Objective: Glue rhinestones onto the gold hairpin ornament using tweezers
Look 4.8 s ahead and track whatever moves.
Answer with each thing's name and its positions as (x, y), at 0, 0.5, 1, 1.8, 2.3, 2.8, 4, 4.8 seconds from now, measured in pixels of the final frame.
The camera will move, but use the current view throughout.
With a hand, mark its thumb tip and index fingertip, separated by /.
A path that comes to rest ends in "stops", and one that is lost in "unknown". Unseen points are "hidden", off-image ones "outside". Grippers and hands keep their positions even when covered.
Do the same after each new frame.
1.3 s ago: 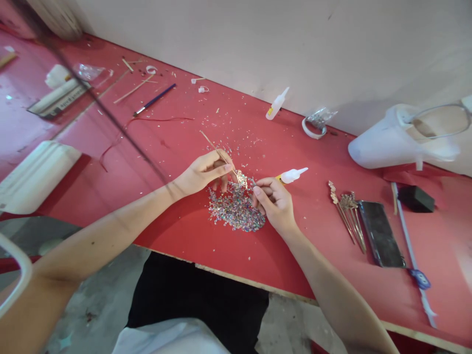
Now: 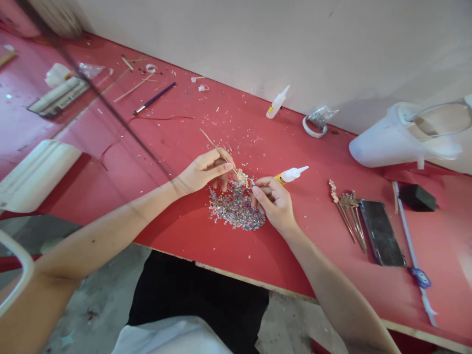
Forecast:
gold hairpin with ornamental head: (224, 157) (224, 158) (224, 158) (224, 158) (224, 159) (228, 165) stops
left hand: (236, 166)/(230, 167) (235, 166)/(229, 167) (235, 166)/(229, 168) (235, 166)/(230, 168) (234, 166)/(230, 168) (239, 173)/(235, 176) (239, 177)/(236, 178) (239, 177)/(236, 179)

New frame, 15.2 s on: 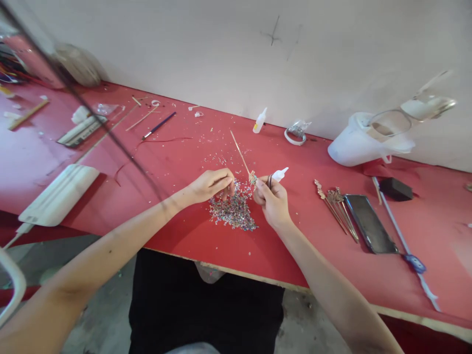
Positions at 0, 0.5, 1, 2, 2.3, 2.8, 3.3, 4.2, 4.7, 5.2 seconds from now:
gold hairpin with ornamental head: (243, 158) (234, 167) (235, 170) (233, 177) stops
dark tweezers: (269, 182) (264, 187) (265, 192) (258, 201) stops
left hand: (232, 179)/(232, 190) (243, 194)/(235, 199) (242, 185)/(240, 197) (243, 188)/(236, 199) stops
right hand: (258, 181)/(259, 186) (252, 187)/(252, 192) (253, 192)/(253, 198) (246, 203)/(246, 206) stops

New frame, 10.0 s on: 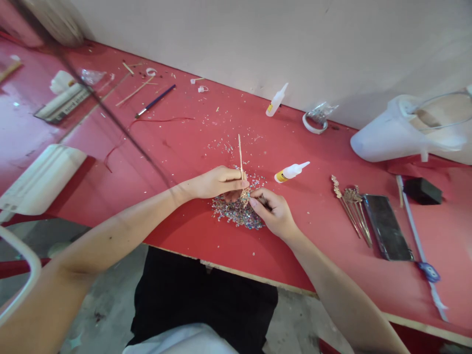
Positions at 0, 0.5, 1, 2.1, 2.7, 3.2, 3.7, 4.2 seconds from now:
dark tweezers: (264, 202) (263, 200) (264, 200) (265, 199) (265, 200) (268, 196) (275, 196) (268, 199)
right hand: (250, 200)/(252, 207) (250, 200)/(252, 206) (250, 200)/(254, 207) (252, 200)/(253, 206) (251, 201)/(251, 205) (256, 197)/(253, 200) (263, 195)/(264, 208) (252, 198)/(252, 202)

